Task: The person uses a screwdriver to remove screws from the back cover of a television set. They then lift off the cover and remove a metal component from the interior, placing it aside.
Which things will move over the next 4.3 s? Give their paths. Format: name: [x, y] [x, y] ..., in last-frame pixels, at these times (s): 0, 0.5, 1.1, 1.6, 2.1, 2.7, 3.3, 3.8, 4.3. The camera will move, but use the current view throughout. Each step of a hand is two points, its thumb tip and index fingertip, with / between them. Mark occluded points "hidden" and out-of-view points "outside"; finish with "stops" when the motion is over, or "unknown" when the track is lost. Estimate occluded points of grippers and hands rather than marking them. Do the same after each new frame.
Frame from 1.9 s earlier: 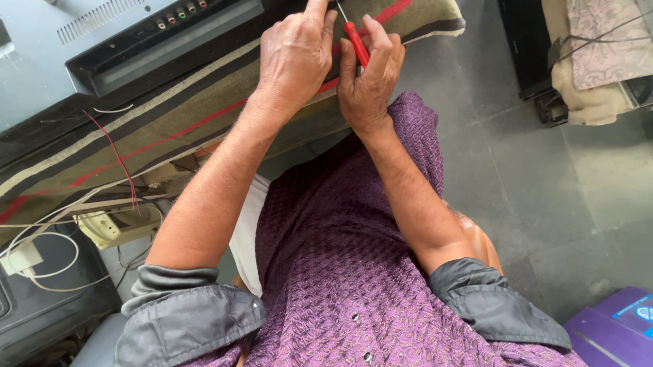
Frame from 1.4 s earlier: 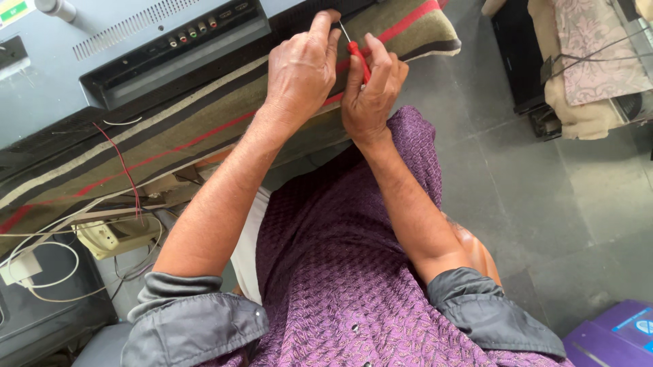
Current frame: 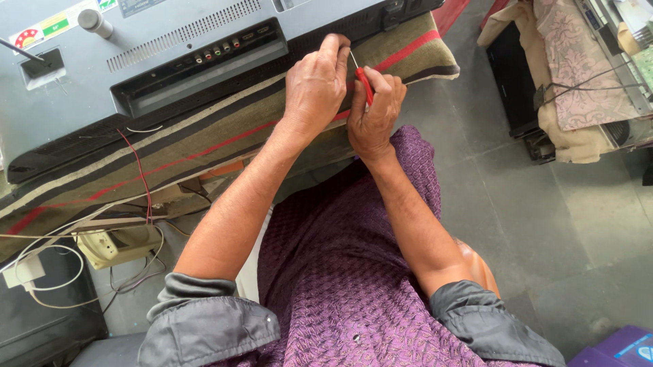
small red-handled screwdriver: [362, 77] [366, 89] [386, 96] [388, 98] [399, 87] [411, 79] [349, 89] [210, 191] [230, 163]
left hand: [347, 48]/[344, 46] [336, 60]/[334, 51] [334, 63]/[343, 41] [341, 66]/[335, 61] [358, 56]/[351, 55] [372, 44]/[361, 38] [273, 97]/[285, 99] [179, 194]/[182, 191] [237, 203]/[244, 194]
right hand: [358, 80]/[367, 69] [365, 89]/[375, 78] [387, 94]/[398, 82] [392, 97]/[401, 86] [408, 84]/[410, 74] [424, 75]/[421, 66] [347, 92]/[346, 81] [209, 192]/[210, 184] [228, 168]/[230, 159]

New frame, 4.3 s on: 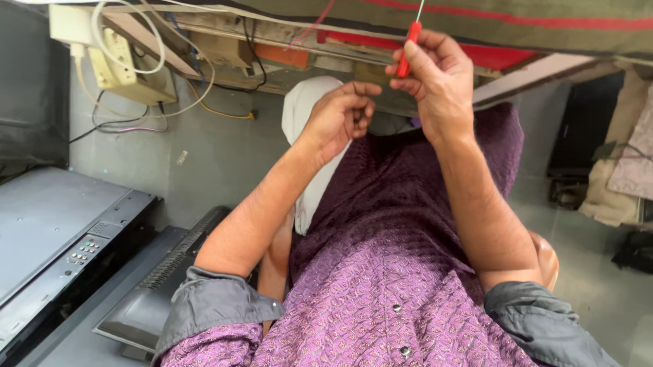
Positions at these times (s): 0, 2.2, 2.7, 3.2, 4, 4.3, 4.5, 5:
small red-handled screwdriver: [412, 39] hidden hidden outside outside outside stops
left hand: [365, 94]/[376, 87] outside [205, 32]/[208, 36] outside outside outside outside outside

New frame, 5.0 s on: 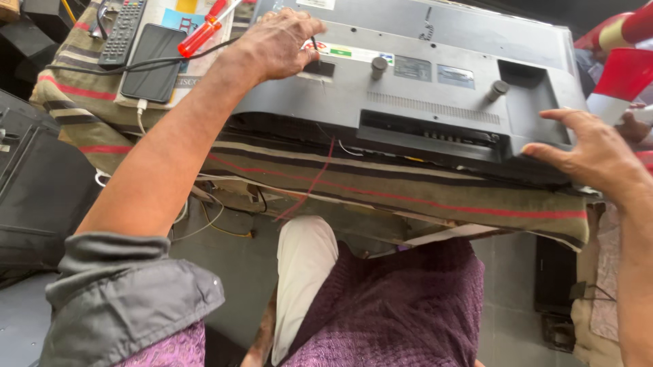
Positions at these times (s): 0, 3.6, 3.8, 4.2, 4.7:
grey TV back cover: [408, 87] hidden hidden [395, 75] [409, 76]

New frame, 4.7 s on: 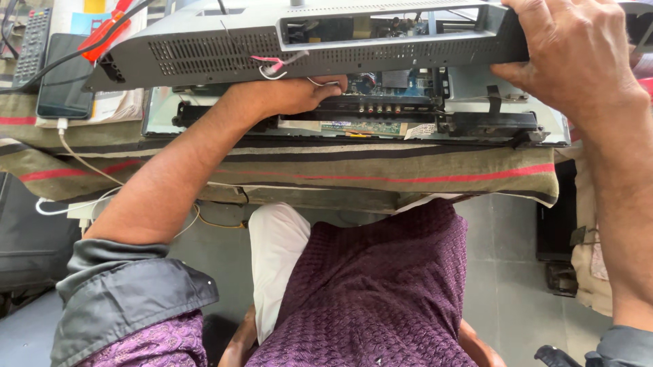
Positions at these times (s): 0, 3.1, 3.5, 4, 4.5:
grey TV back cover: [326, 43] outside outside outside outside
left hand: [340, 89]/[339, 87] outside outside unknown
right hand: [502, 65]/[522, 4] [198, 164]/[151, 134] unknown

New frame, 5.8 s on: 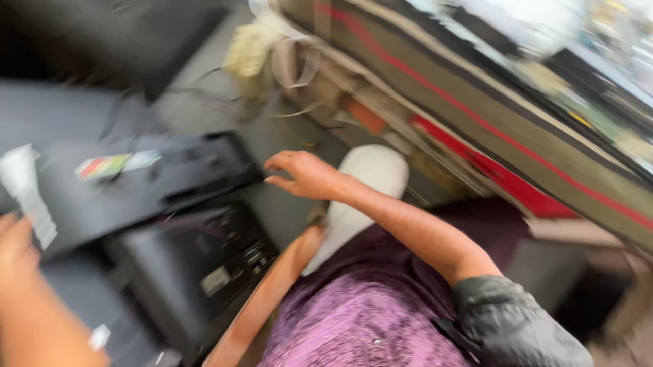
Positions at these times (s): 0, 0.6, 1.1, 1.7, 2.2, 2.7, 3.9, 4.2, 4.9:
long black speaker module: [488, 33] [488, 33] [488, 33] [488, 33] [488, 33] [468, 29] stops
right hand: [271, 180]/[269, 166] [434, 162]/[434, 152] [576, 141]/[590, 136] outside [580, 107]/[608, 75] [482, 68]/[507, 21] [486, 64]/[509, 29] stops

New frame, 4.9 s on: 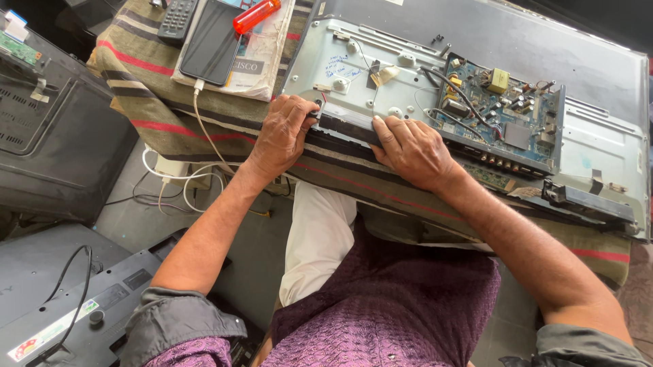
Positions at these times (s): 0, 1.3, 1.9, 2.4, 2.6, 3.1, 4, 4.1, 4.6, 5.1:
long black speaker module: [349, 123] [353, 126] [364, 80] [445, 124] [504, 115] [475, 113] [453, 110] stops
left hand: [310, 117]/[315, 107] [308, 118]/[314, 103] [319, 75]/[313, 47] [473, 94]/[469, 63] [515, 125]/[514, 97] [487, 136]/[500, 93] [531, 198]/[544, 185] [533, 197]/[547, 185] [532, 195]/[544, 182] [537, 198]/[552, 184]
right hand: [372, 148]/[378, 117] [386, 145]/[393, 117] [392, 113]/[403, 82] [513, 192]/[551, 152] [557, 208]/[592, 176] [537, 205]/[559, 179] [535, 207]/[561, 180] [535, 207]/[560, 180] [535, 208]/[560, 179] [543, 209]/[562, 182]

